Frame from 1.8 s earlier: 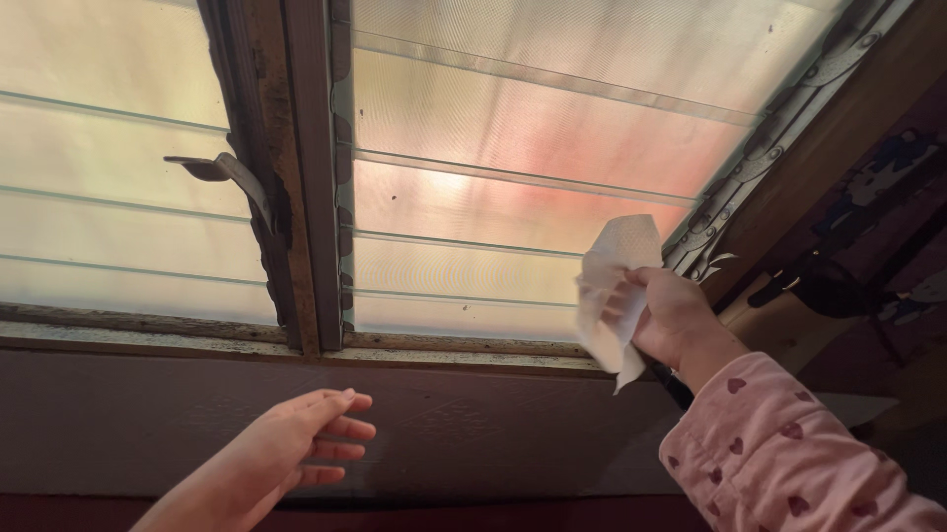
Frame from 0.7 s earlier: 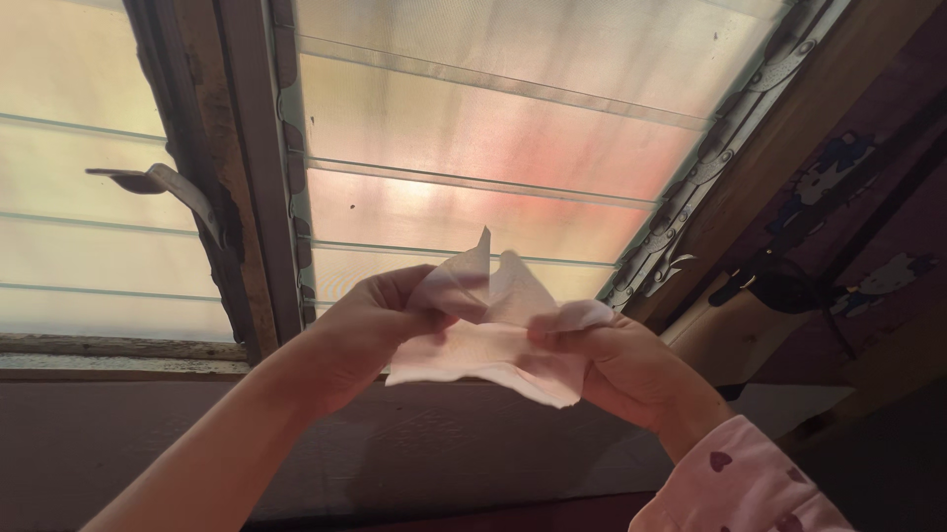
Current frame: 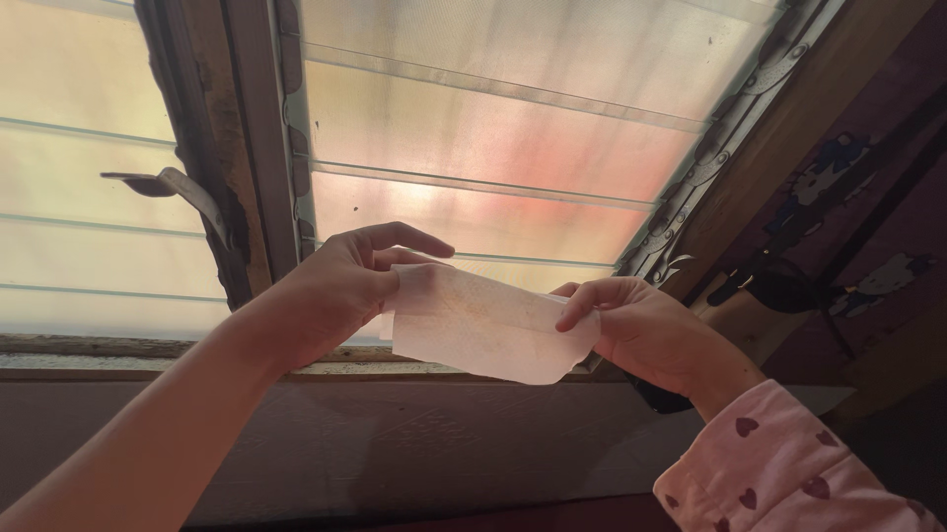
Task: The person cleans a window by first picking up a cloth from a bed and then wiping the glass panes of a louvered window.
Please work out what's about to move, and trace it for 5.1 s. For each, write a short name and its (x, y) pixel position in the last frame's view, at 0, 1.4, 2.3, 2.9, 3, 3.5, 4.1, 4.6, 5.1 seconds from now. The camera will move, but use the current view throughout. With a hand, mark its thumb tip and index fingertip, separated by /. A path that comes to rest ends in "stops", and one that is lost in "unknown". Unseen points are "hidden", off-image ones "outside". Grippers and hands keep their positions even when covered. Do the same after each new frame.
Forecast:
white cleaning wipe: (488, 325) (545, 311) (636, 147) (659, 142) (694, 149) (664, 171) (640, 176) (679, 200) (427, 154)
left hand: (414, 289)/(440, 257) (423, 199)/(426, 180) (261, 277)/(287, 288) (261, 304)/(289, 315) (255, 310)/(284, 321) (265, 303)/(298, 319) (276, 305)/(301, 323) (270, 317)/(297, 333) (235, 319)/(263, 338)
right hand: (574, 327)/(568, 319) (556, 250)/(532, 259) (586, 180)/(600, 122) (597, 192)/(628, 125) (634, 198)/(670, 135) (592, 194)/(629, 132) (576, 206)/(623, 149) (612, 206)/(663, 162) (414, 218)/(385, 157)

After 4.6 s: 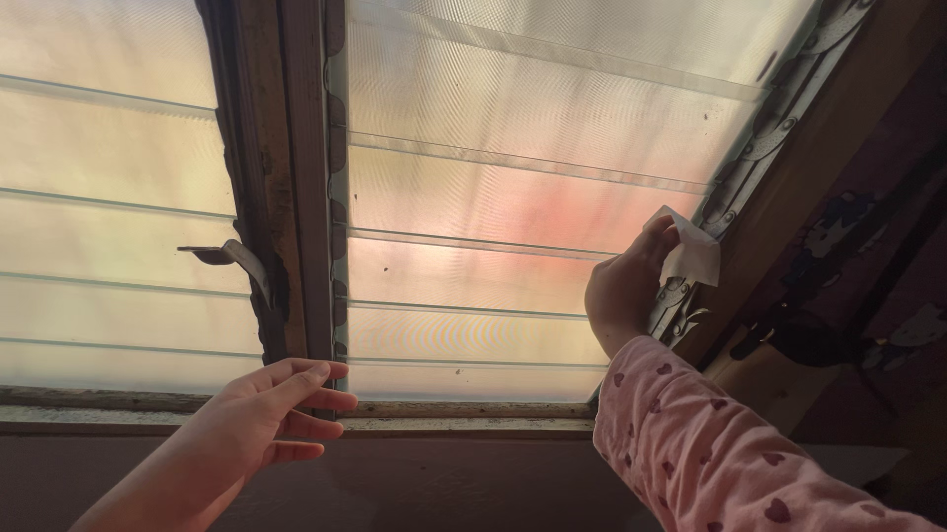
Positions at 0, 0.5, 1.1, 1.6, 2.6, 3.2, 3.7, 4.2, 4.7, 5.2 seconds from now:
white cleaning wipe: (690, 251) (456, 215) (381, 172) (377, 169) (615, 250) (618, 246) (415, 217) (444, 225) (656, 242) (427, 219)
left hand: (313, 364)/(335, 379) (285, 365)/(306, 383) (234, 386)/(262, 404) (260, 384)/(286, 400) (308, 400)/(326, 414) (302, 406)/(320, 423) (289, 407)/(307, 429) (282, 412)/(301, 432) (292, 414)/(310, 431) (307, 404)/(326, 423)
right hand: (627, 257)/(672, 217) (443, 272)/(420, 219) (382, 229)/(341, 187) (388, 232)/(338, 187) (622, 273)/(594, 253) (580, 266)/(599, 249) (378, 237)/(377, 231) (422, 246)/(422, 239) (640, 261)/(645, 254) (413, 229)/(412, 225)

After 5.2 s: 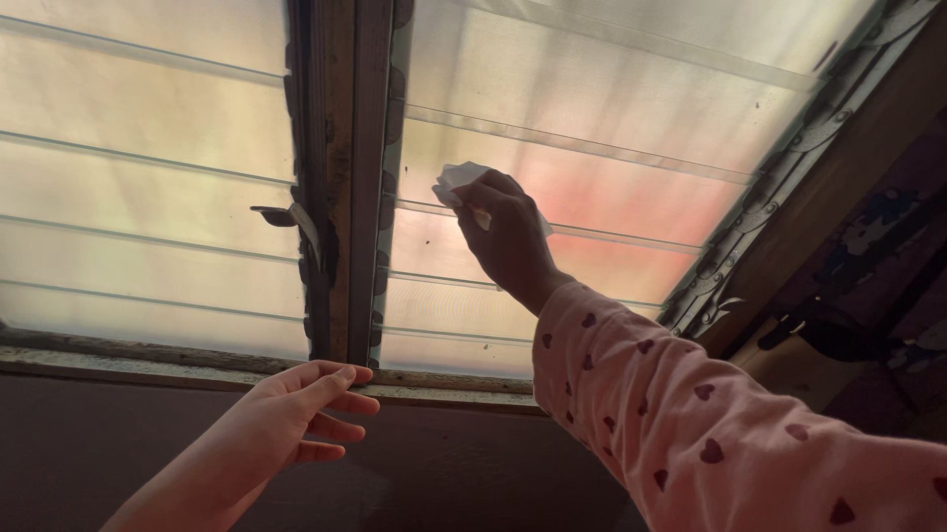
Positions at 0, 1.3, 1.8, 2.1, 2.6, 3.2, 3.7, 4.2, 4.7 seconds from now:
white cleaning wipe: (471, 189) (741, 173) (708, 229) (643, 255) (634, 272) (621, 281) (672, 242) (818, 104) (757, 88)
left hand: (348, 361)/(363, 382) (323, 371)/(337, 390) (322, 378)/(343, 395) (390, 345)/(401, 371) (601, 224)/(591, 258) (651, 212)/(657, 209) (543, 210)/(525, 215) (437, 257)/(449, 278) (357, 291)/(383, 315)
right hand: (456, 199)/(455, 195) (722, 177)/(725, 167) (707, 227)/(719, 220) (698, 220)/(687, 211) (737, 209)/(674, 211) (763, 253)/(625, 269) (722, 196)/(688, 203) (736, 117)/(803, 94) (689, 102)/(761, 80)

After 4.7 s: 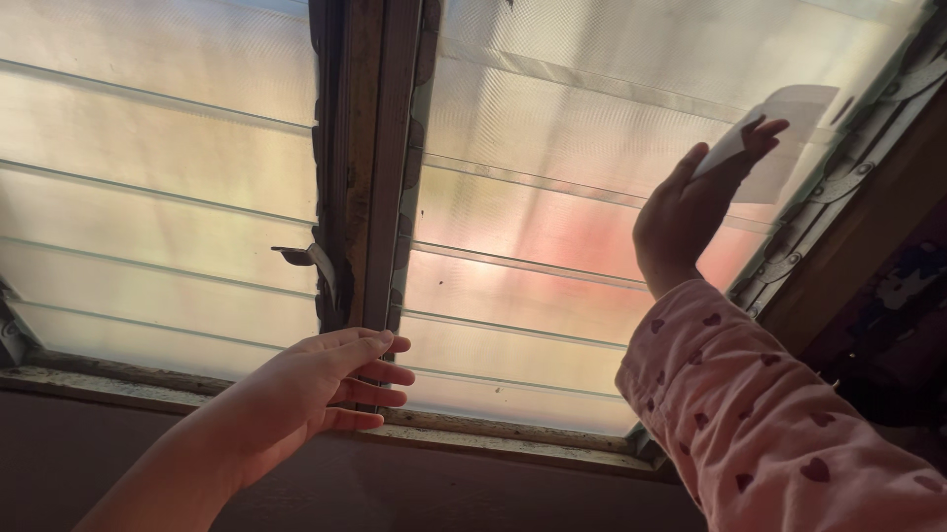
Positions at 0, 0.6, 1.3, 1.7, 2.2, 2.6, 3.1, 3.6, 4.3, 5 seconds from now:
white cleaning wipe: (772, 140) (691, 121) (813, 195) (693, 180) (732, 186) (814, 153) (598, 99) (466, 80) (806, 171) (556, 160)
left hand: (379, 328)/(403, 351) (375, 346)/(396, 371) (399, 360)/(415, 386) (410, 363)/(426, 388) (388, 371)/(403, 396) (367, 382)/(382, 413) (360, 385)/(376, 413) (320, 394)/(347, 423) (362, 400)/(375, 425) (355, 388)/(372, 417)
right hand: (704, 152)/(776, 133) (618, 145)/(679, 102) (745, 199)/(816, 199) (633, 184)/(698, 176) (667, 185)/(726, 175) (744, 157)/(823, 147) (536, 127)/(593, 80) (405, 130)/(447, 65) (730, 192)/(804, 170) (511, 213)/(549, 159)

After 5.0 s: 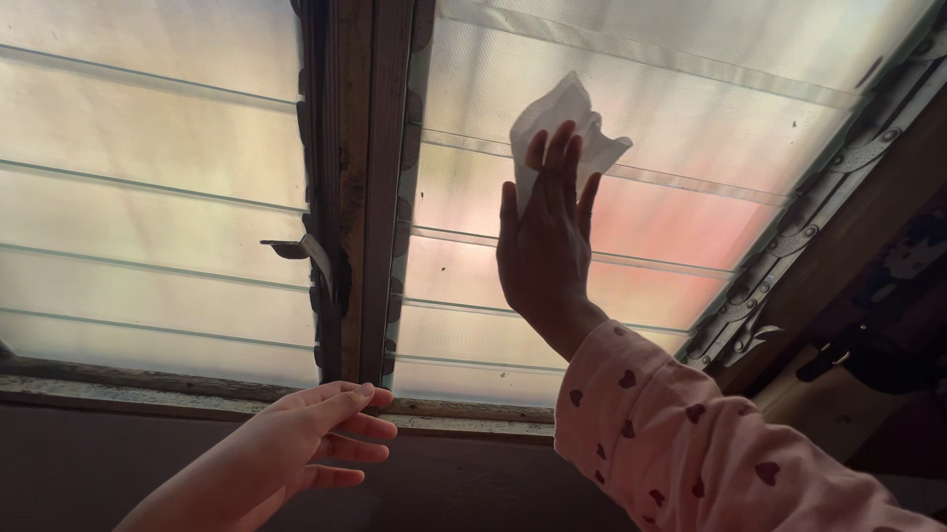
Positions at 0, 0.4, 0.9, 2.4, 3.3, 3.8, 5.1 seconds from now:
white cleaning wipe: (562, 133) (476, 112) (468, 77) (810, 143) (477, 40) (456, 101) (549, 313)
left hand: (357, 379)/(375, 407) (332, 380)/(351, 407) (313, 391)/(337, 417) (363, 414)/(376, 435) (345, 415)/(354, 448) (339, 428)/(351, 459) (488, 249)/(490, 246)
right hand: (515, 191)/(555, 132) (428, 176)/(435, 106) (407, 139)/(403, 73) (770, 150)/(771, 142) (413, 84)/(436, 22) (415, 162)/(409, 99) (645, 269)/(585, 267)

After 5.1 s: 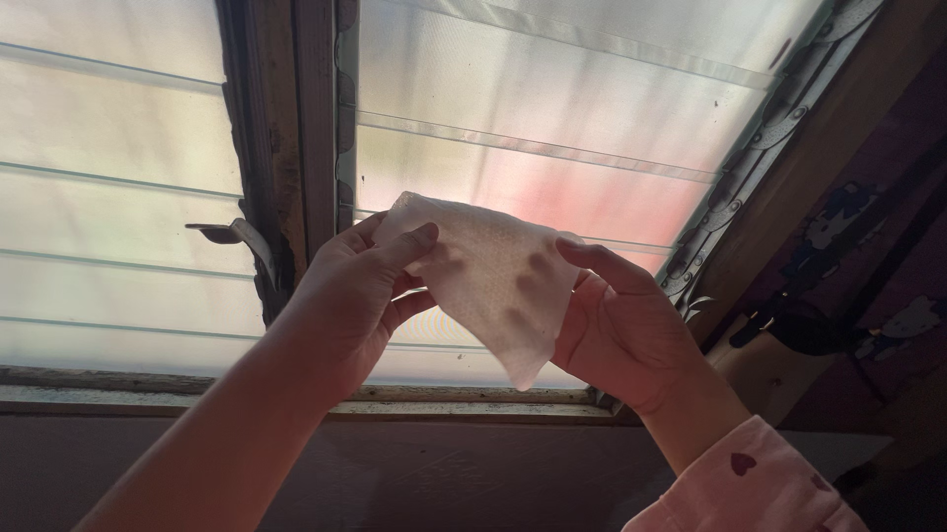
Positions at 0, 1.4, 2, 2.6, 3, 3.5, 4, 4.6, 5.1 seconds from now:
white cleaning wipe: (488, 281) (776, 26) outside outside outside outside (780, 32) outside outside
left hand: (426, 220)/(432, 221) (369, 270)/(387, 288) (242, 274)/(269, 292) (216, 268)/(244, 286) (219, 272)/(248, 287) (211, 291)/(240, 302) (233, 298)/(261, 310) (173, 323)/(203, 341) (162, 343)/(199, 355)
right hand: (572, 233)/(520, 236) outside (727, 8)/outside outside outside outside outside outside outside

